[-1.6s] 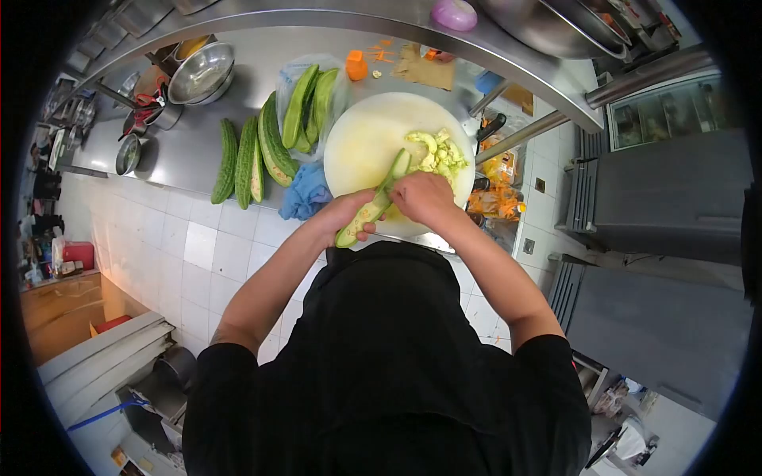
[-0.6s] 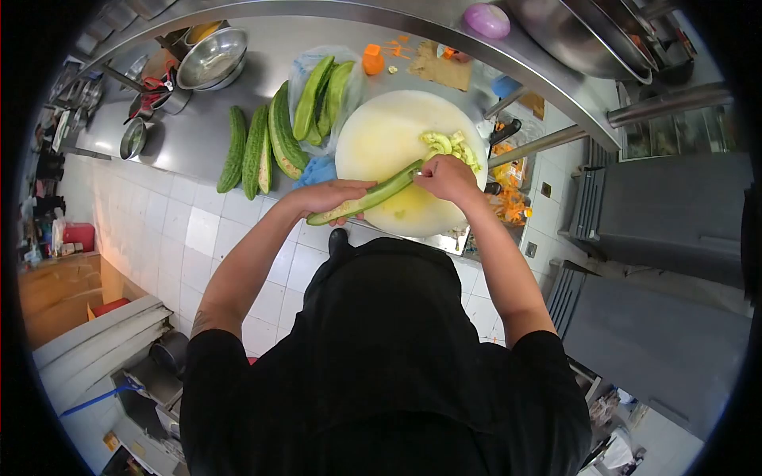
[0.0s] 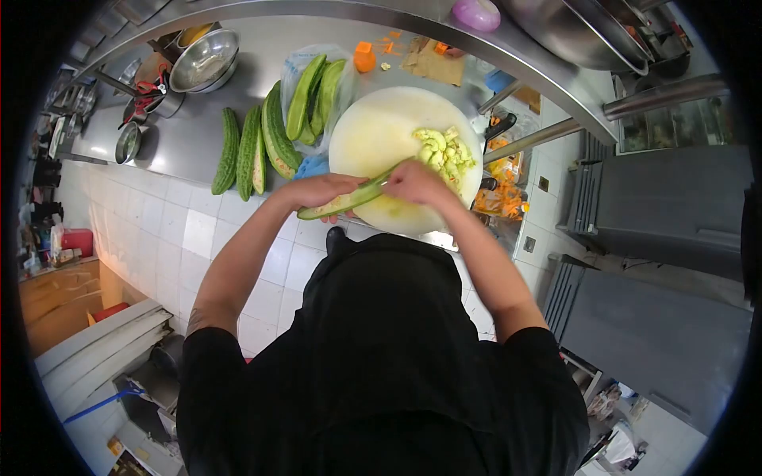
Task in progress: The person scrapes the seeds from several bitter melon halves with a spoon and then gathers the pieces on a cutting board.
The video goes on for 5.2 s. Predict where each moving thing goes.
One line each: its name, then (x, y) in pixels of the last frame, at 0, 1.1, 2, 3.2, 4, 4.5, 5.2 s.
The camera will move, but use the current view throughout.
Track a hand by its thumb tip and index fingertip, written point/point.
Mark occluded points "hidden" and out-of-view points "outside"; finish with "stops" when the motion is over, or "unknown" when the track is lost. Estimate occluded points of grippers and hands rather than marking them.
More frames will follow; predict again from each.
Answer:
small metal spoon: (386, 182) (409, 181) (423, 187) hidden (378, 195) (431, 169) (409, 178)
bitter melon half: (357, 196) (348, 200) (341, 188) (364, 210) (361, 202) (354, 201) (354, 205)
left hand: (358, 184)/(369, 184) (347, 189)/(342, 209) (343, 182)/(346, 157) (367, 215)/(367, 179) (355, 204)/(368, 173) (352, 204)/(362, 181) (361, 204)/(367, 202)
right hand: (387, 191)/(395, 190) (415, 187)/(419, 186) (420, 193)/(429, 202) (415, 175)/(417, 181) (385, 197)/(394, 198) (424, 177)/(435, 181) (406, 186)/(414, 190)

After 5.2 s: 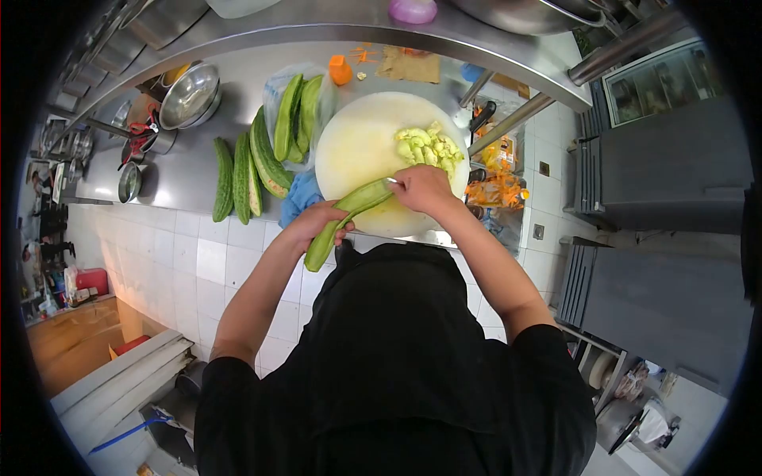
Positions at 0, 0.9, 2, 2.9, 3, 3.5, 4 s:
small metal spoon: (393, 181) (420, 178) (402, 193) (362, 189) (362, 187) (365, 176) (401, 153)
bitter melon half: (341, 214) (276, 147) (294, 114) stops
bitter melon half: (224, 180) (224, 180) (226, 174) (356, 192) (357, 193) (347, 207) (328, 215)
left hand: (348, 213)/(355, 210) (275, 150)/(278, 142) (226, 173)/(213, 165) (357, 179)/(365, 168) (357, 178)/(363, 167) (347, 196)/(349, 181) (324, 208)/(333, 194)
right hand: (391, 189)/(400, 192) (420, 183)/(427, 189) (401, 197)/(412, 202) (365, 196)/(375, 200) (373, 181)/(382, 187) (373, 178)/(381, 183) (396, 162)/(405, 169)

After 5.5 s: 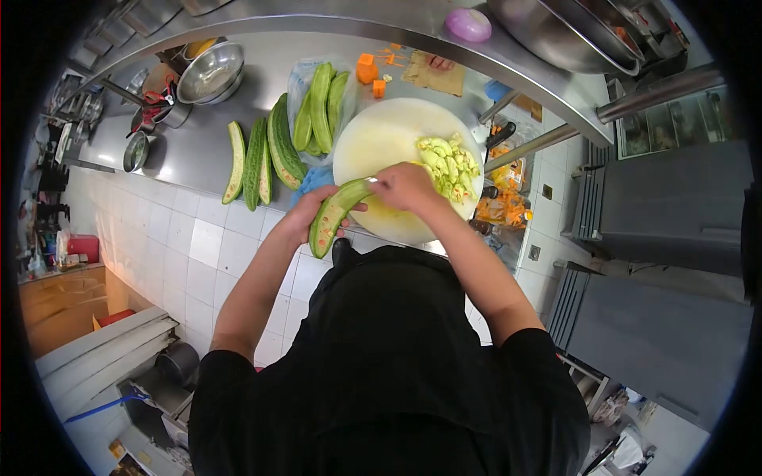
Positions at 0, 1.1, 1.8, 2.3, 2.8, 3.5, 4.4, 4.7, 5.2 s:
small metal spoon: (373, 181) (407, 182) hidden hidden (385, 208) (422, 182) (373, 214) (378, 213) (415, 186)
bitter melon half: (337, 207) (286, 160) (385, 212) (377, 225) (365, 222) (369, 214) (354, 229) (355, 225) (360, 224)
left hand: (337, 186)/(358, 193) (271, 178)/(306, 153) (388, 218)/(397, 187) (381, 230)/(395, 208) (367, 229)/(385, 206) (362, 226)/(379, 192) (366, 216)/(371, 228) (363, 213)/(365, 228) (362, 217)/(363, 232)
right hand: (369, 190)/(383, 193) (407, 189)/(418, 199) (402, 190)/(409, 193) (402, 208)/(408, 206) (389, 215)/(401, 217) (413, 195)/(421, 194) (384, 216)/(392, 217) (391, 215)/(399, 215) (415, 194)/(425, 195)

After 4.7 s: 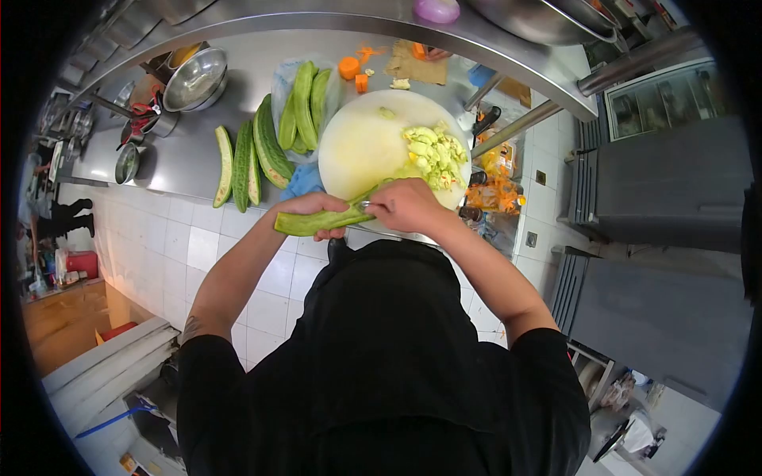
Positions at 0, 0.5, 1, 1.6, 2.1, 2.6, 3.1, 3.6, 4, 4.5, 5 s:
small metal spoon: (364, 205) (401, 175) (380, 193) (441, 156) (415, 201) (423, 212) (407, 202) (395, 192) (408, 177) hidden hidden
bitter melon half: (339, 217) (344, 216) (340, 223) (325, 216) (267, 115) (307, 102) (295, 105) stops
bitter melon half: (225, 167) (225, 167) (225, 167) (225, 167) (225, 167) (225, 167) (217, 157) (174, 191) (325, 201) (354, 222) (357, 235)
left hand: (349, 205)/(352, 221) (349, 209)/(351, 225) (348, 215)/(351, 233) (326, 214)/(334, 216) (264, 114)/(276, 111) (311, 127)/(301, 108) (234, 164)/(222, 165) (238, 166)/(240, 155) (344, 188)/(366, 182) (366, 197)/(383, 201) (370, 212)/(387, 217)
right hand: (377, 205)/(386, 205) (401, 184)/(412, 184) (383, 202)/(392, 200) (442, 160)/(449, 163) (415, 205)/(428, 212) (424, 219)/(434, 226) (406, 208)/(419, 214) (397, 197)/(410, 203) (408, 185)/(418, 185) (385, 208)/(394, 212) (398, 209)/(405, 210)

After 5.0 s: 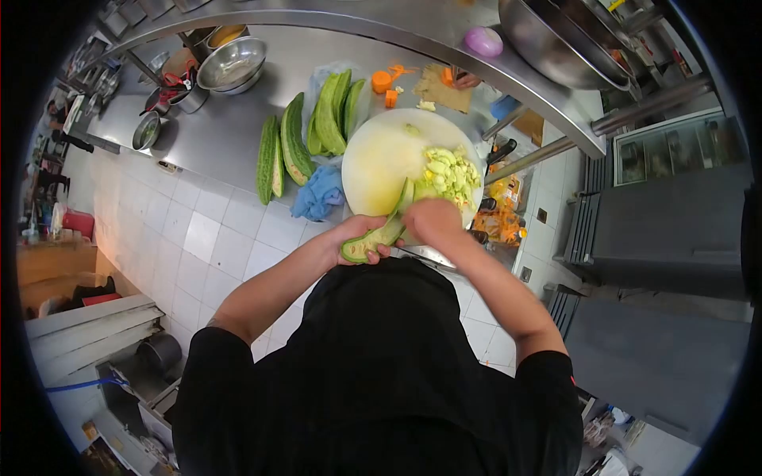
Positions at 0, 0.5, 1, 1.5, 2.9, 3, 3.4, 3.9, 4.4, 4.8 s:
small metal spoon: hidden hidden (410, 189) (389, 207) (401, 198) (387, 202) (407, 193) (417, 199) (376, 181) (400, 172)
bitter melon half: (386, 230) (373, 233) (360, 230) (370, 201) (360, 204) (362, 205) (359, 212) (374, 142) (388, 185) (388, 199)
left hand: (387, 219)/(402, 226) (373, 225)/(390, 232) (359, 224)/(373, 237) (372, 201)/(383, 198) (361, 201)/(364, 217) (361, 201)/(365, 217) (346, 207)/(348, 225) (319, 151)/(352, 141) (374, 187)/(377, 164) (374, 207)/(375, 173)
right hand: (413, 221)/(419, 223) (411, 211)/(414, 210) (410, 194)/(417, 195) (389, 212)/(399, 215) (405, 203)/(415, 207) (390, 208)/(400, 211) (404, 198)/(413, 205) (417, 204)/(425, 217) (383, 188)/(389, 193) (396, 177)/(401, 187)

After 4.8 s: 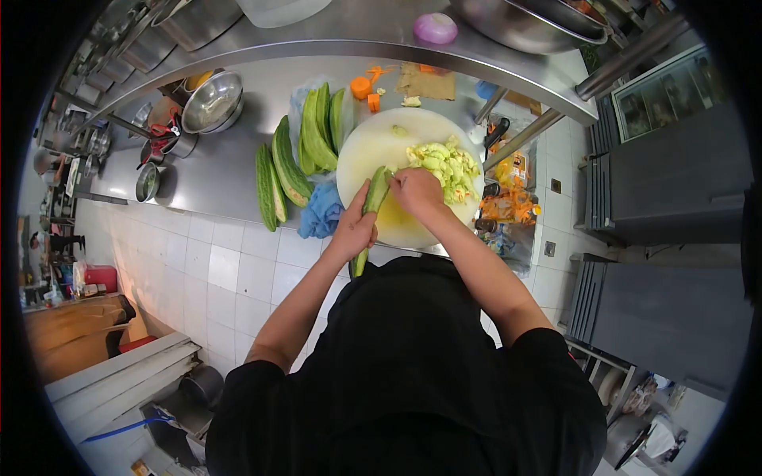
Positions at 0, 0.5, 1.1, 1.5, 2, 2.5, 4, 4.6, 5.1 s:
small metal spoon: (393, 177) (380, 199) (395, 184) (373, 196) (390, 188) (381, 189) (382, 192) (394, 186) hidden
bitter melon half: (368, 218) (359, 219) (351, 219) (347, 223) (349, 223) (352, 226) (309, 129) stops
bitter melon half: (264, 187) (264, 187) (264, 187) (264, 187) (264, 187) (264, 187) (351, 199) (375, 217) (367, 230)
left hand: (372, 218)/(368, 184) (361, 222)/(360, 188) (353, 225)/(359, 188) (350, 224)/(360, 196) (351, 224)/(364, 200) (354, 227)/(355, 193) (338, 190)/(355, 183) (373, 202)/(374, 189) (365, 217)/(370, 205)
right hand: (389, 184)/(397, 192) (384, 206)/(392, 210) (393, 194)/(402, 196) (380, 202)/(388, 204) (389, 194)/(399, 201) (382, 195)/(390, 200) (388, 202)/(397, 204) (394, 195)/(402, 201) (404, 181)/(412, 183)

